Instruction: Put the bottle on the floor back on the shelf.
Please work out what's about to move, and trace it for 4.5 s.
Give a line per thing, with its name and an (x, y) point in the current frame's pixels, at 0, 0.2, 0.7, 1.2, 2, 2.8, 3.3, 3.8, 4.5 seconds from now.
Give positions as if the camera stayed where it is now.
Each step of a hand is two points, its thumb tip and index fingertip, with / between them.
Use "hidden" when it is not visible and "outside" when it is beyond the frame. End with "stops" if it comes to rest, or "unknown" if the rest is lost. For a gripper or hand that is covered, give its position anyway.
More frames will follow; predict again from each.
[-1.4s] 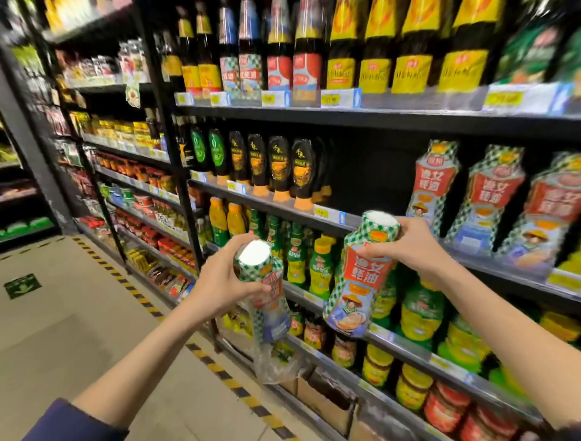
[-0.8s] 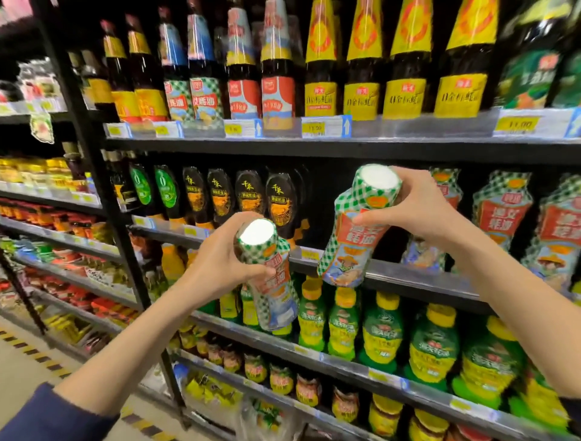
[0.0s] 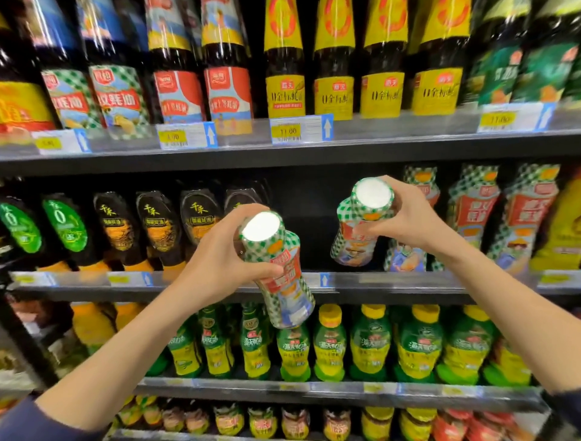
green checkered oyster sauce bottle: (280, 271) (286, 256) (301, 221) (309, 226) (307, 222) (305, 220) (304, 221) (308, 223) (309, 220)
left hand: (284, 270)/(275, 212) (294, 260)/(284, 201) (312, 234)/(300, 171) (318, 235)/(320, 182) (308, 206)/(305, 187) (326, 238)/(280, 205) (323, 246)/(279, 216) (325, 250)/(286, 212) (326, 246)/(289, 213)
right hand: (353, 228)/(355, 189) (351, 227)/(353, 193) (349, 213)/(349, 184) (356, 201)/(380, 182) (349, 202)/(357, 191) (334, 243)/(368, 218) (342, 244)/(371, 232) (346, 246)/(378, 232) (345, 252)/(376, 233)

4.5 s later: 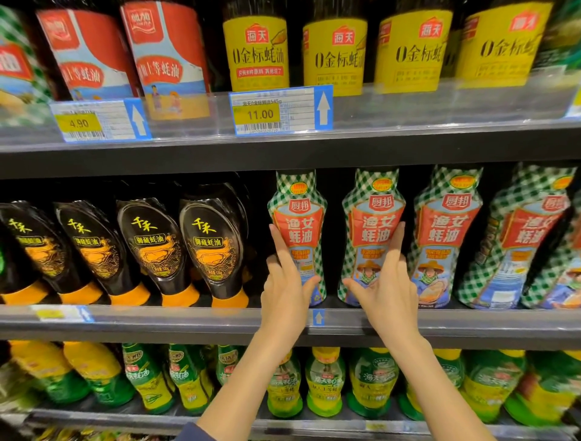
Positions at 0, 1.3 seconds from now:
left hand: (321, 269)/(270, 230) (315, 281)/(266, 227)
right hand: (346, 277)/(387, 251) (345, 278)/(394, 230)

